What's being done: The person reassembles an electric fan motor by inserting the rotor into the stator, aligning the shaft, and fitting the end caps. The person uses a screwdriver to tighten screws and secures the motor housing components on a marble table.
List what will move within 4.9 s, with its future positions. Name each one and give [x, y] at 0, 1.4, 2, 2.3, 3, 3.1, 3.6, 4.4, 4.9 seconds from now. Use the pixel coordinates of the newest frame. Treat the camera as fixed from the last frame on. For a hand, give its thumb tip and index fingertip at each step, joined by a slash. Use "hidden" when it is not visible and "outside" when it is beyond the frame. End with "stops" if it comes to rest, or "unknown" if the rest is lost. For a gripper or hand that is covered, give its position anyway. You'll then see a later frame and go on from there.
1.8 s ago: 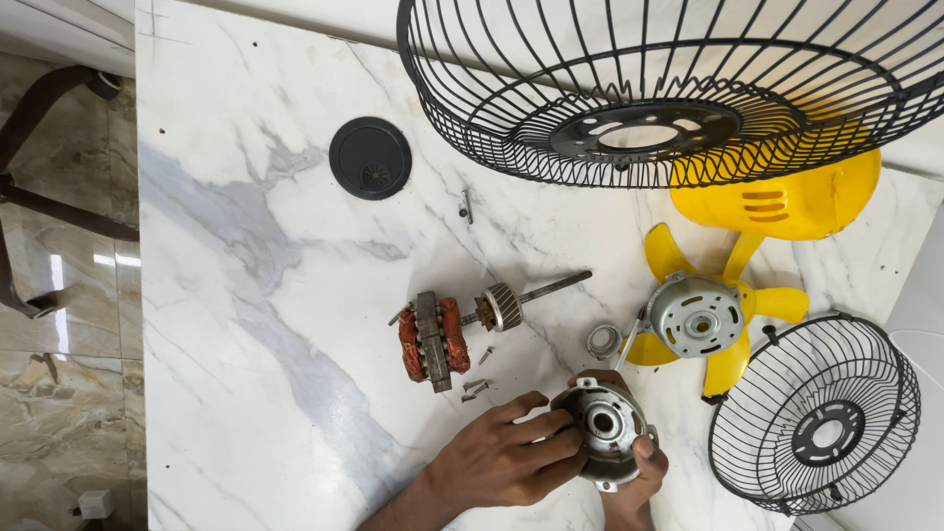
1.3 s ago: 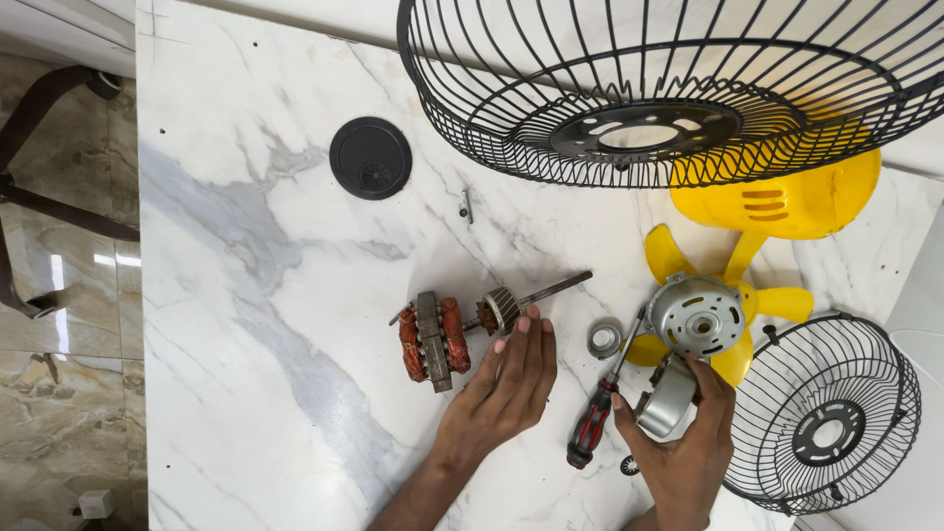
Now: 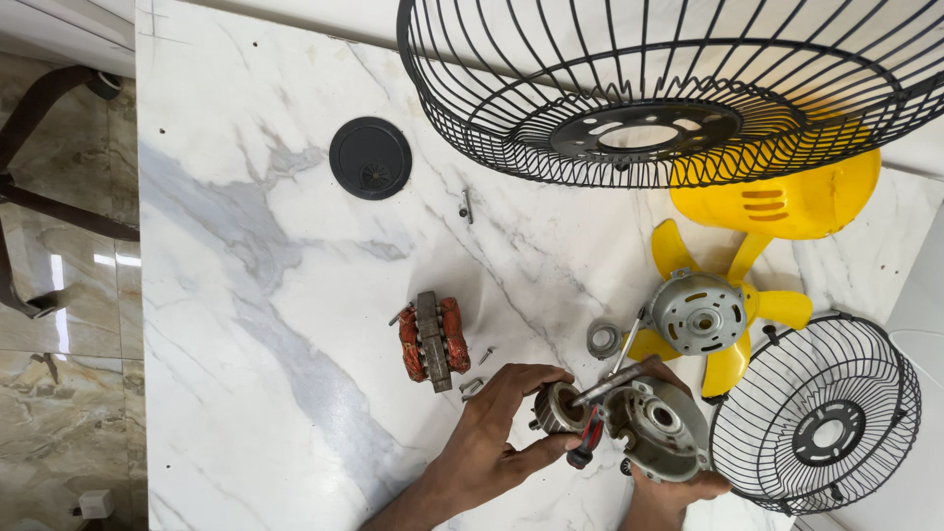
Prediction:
grey metal motor end cap: [659, 428] [617, 426] [633, 423] [619, 420] [560, 387] [563, 385] stops
rotor with steel shaft: [562, 409] [597, 441] [590, 454] [535, 419] [515, 375] [514, 375] [531, 408] [620, 414] [592, 407]
left hand: [575, 448]/[559, 373] [585, 458]/[613, 432] [589, 490]/[573, 433] [549, 442]/[533, 359] [521, 367]/[509, 332] [522, 366]/[504, 334] [544, 402]/[528, 384] [476, 377]/[438, 318] [444, 359]/[442, 330]
right hand: [731, 480]/[657, 373] [674, 425]/[588, 372] [667, 443]/[639, 370] [597, 435]/[640, 374] [532, 407]/[565, 358] [537, 410]/[569, 365] [520, 444]/[556, 399] [610, 436]/[628, 385] [578, 427]/[614, 378]

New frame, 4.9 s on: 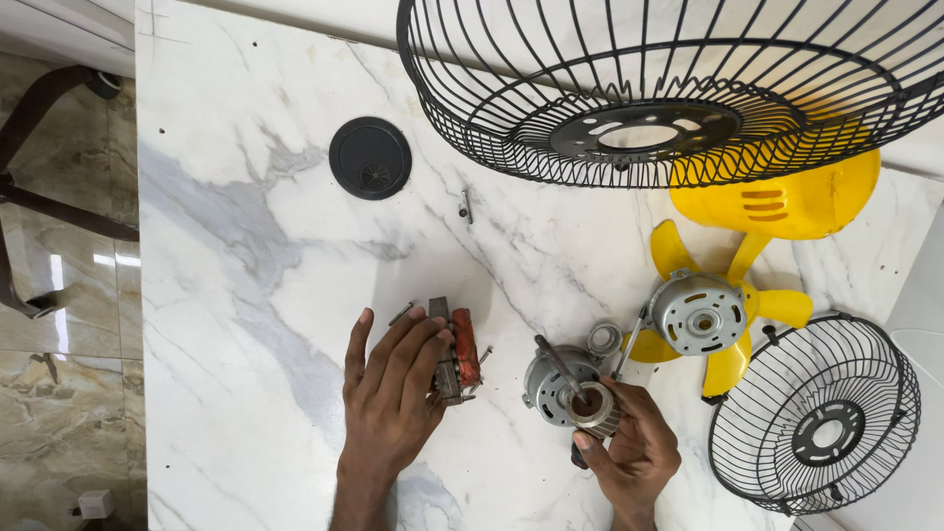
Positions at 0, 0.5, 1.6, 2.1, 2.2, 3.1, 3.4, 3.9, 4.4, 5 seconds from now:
rotor with steel shaft: [593, 407] [570, 417] [558, 407] [540, 398] [540, 397] [543, 415] [543, 420] [535, 409] [540, 420] [530, 402]
copper-wound stator: [447, 350] [489, 383] [521, 404] [530, 396] [528, 393] [540, 412] [541, 416] [534, 405] [538, 413] [530, 396]
left hand: [445, 359]/[443, 330] [503, 406]/[493, 409] [534, 445]/[531, 445] [543, 440]/[544, 438] [541, 434]/[543, 431] [550, 463]/[553, 458] [559, 481]/[557, 466] [548, 455]/[551, 446] [551, 469]/[556, 458] [547, 443]/[550, 426]
right hand: [579, 427]/[615, 379] [556, 436]/[591, 388] [552, 435]/[574, 392] [554, 434]/[581, 392] [556, 425]/[578, 388] [599, 413]/[599, 408] [592, 420]/[592, 409] [584, 406]/[581, 405] [581, 409]/[581, 403] [570, 404]/[573, 392]

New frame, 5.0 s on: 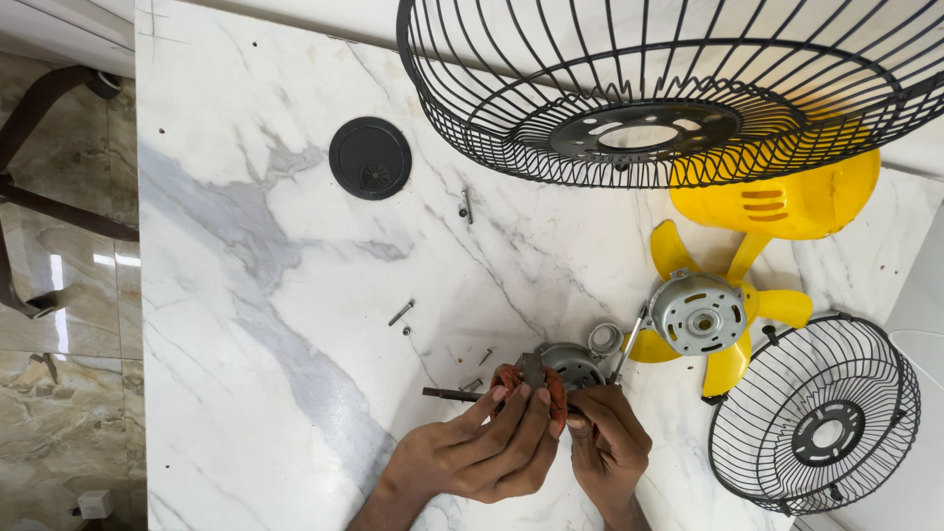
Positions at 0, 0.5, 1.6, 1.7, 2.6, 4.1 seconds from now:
grey metal motor end cap: [566, 378] [566, 378] [560, 384] [560, 384] [579, 386] [583, 402]
rotor with steel shaft: [529, 404] [502, 376] [483, 347] [483, 347] [482, 336] [436, 329]
copper-wound stator: [529, 398] [505, 368] [485, 346] [485, 346] [482, 334] [490, 335]
left hand: [546, 446]/[550, 429] [516, 377]/[511, 358] [483, 395]/[465, 348] [478, 393]/[469, 355] [479, 375]/[461, 369] [402, 342]/[409, 309]
right hand: [570, 407]/[573, 394] [577, 397]/[579, 380] [524, 400]/[555, 358] [524, 399]/[556, 358] [541, 400]/[578, 357] [562, 406]/[591, 365]

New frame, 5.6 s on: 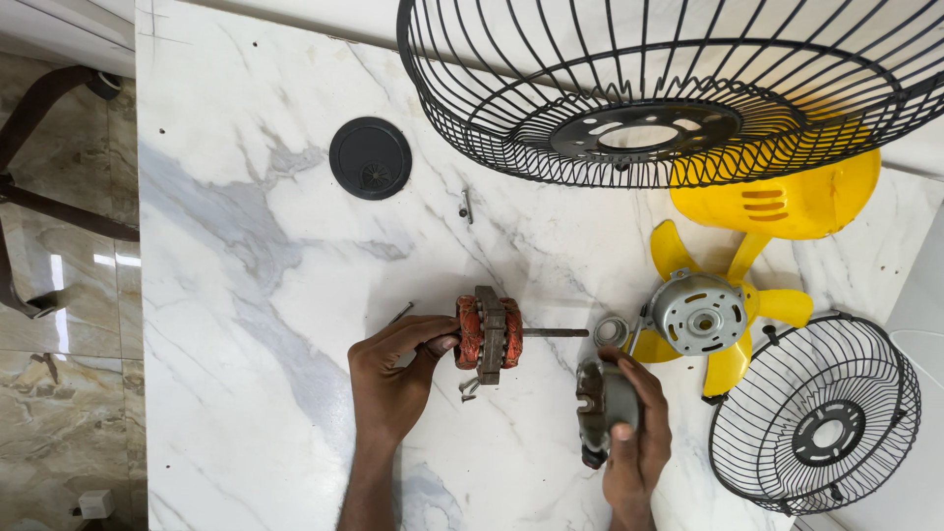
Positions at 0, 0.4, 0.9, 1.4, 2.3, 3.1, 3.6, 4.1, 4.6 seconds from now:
grey metal motor end cap: [606, 406] [632, 404] [570, 412] [567, 376] [570, 376] stops
bunch of small screws: [469, 388] [469, 388] [469, 388] [469, 388] [469, 388] [468, 388] [481, 391] [493, 393] [505, 395]
left hand: [452, 335]/[455, 317] [452, 337]/[455, 312] [404, 342]/[437, 287] [414, 331]/[424, 295] [414, 359]/[433, 334] [463, 411]/[457, 358] [450, 407]/[467, 368] [449, 405]/[458, 378] [482, 436]/[497, 409]
right hand: [622, 416]/[625, 362] [701, 413]/[646, 364] [540, 431]/[573, 395] [543, 407]/[549, 391] [530, 419]/[530, 408] [497, 410]/[489, 378] [495, 415]/[485, 385] [494, 419]/[479, 387] [519, 446]/[513, 418]

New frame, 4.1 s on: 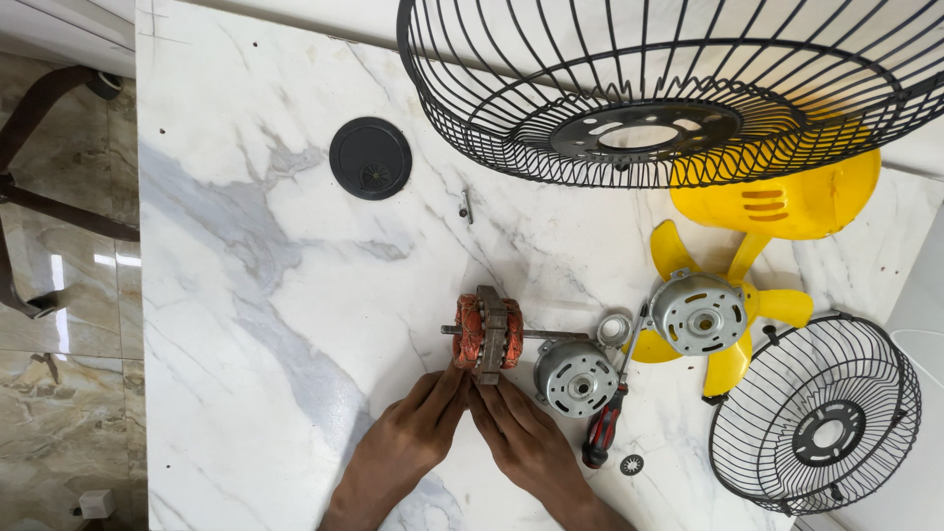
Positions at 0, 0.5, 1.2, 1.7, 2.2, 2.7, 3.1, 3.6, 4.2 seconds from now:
grey metal motor end cap: [575, 378] [575, 378] [575, 378] [575, 378] [575, 378] [567, 373] [495, 409] [366, 362] [367, 362]
red and black screwdriver: [617, 392] [617, 392] [631, 377] [652, 373] stops
bunch of small screws: [493, 393] [504, 395] hidden hidden [627, 373] stops
grey ring nut: [614, 327] [614, 327] [609, 323] [598, 311] [578, 297] stops
left hand: [448, 405]/[458, 378] [482, 437]/[497, 409] [572, 449]/[587, 421] [619, 418]/[628, 387] [631, 421]/[637, 394] [592, 405]/[606, 361] [510, 457]/[528, 421] [422, 401]/[434, 369] [489, 403]/[506, 387]
right hand: [493, 420]/[479, 388] [519, 446]/[513, 419] [596, 453]/[601, 427] [627, 410]/[629, 390] [646, 416]/[651, 401] [617, 414]/[619, 391] [607, 410]/[603, 389] [593, 405]/[599, 385] [597, 426]/[622, 385]

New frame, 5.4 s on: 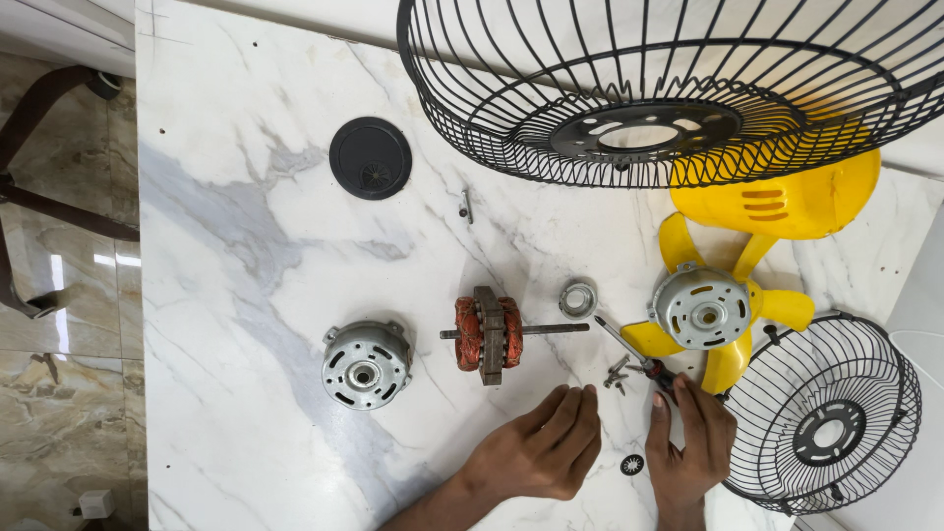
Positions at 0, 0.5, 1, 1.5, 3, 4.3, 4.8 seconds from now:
grey metal motor end cap: [366, 364] [366, 364] [366, 364] [366, 364] [367, 362] [421, 346] [389, 363]
red and black screwdriver: [655, 370] [663, 389] [596, 408] [581, 397] [587, 398] [595, 399] [606, 398]
left hand: [582, 429]/[583, 408] [482, 360]/[495, 335] [445, 351]/[457, 325] [461, 369]/[452, 352] [430, 384]/[391, 352] [438, 368]/[401, 313] [394, 367]/[388, 314]
right hand: [660, 395]/[680, 381] [658, 396]/[679, 384] [599, 418]/[615, 398] [578, 411]/[597, 395] [588, 414]/[605, 394] [600, 416]/[614, 396] [609, 413]/[625, 393]

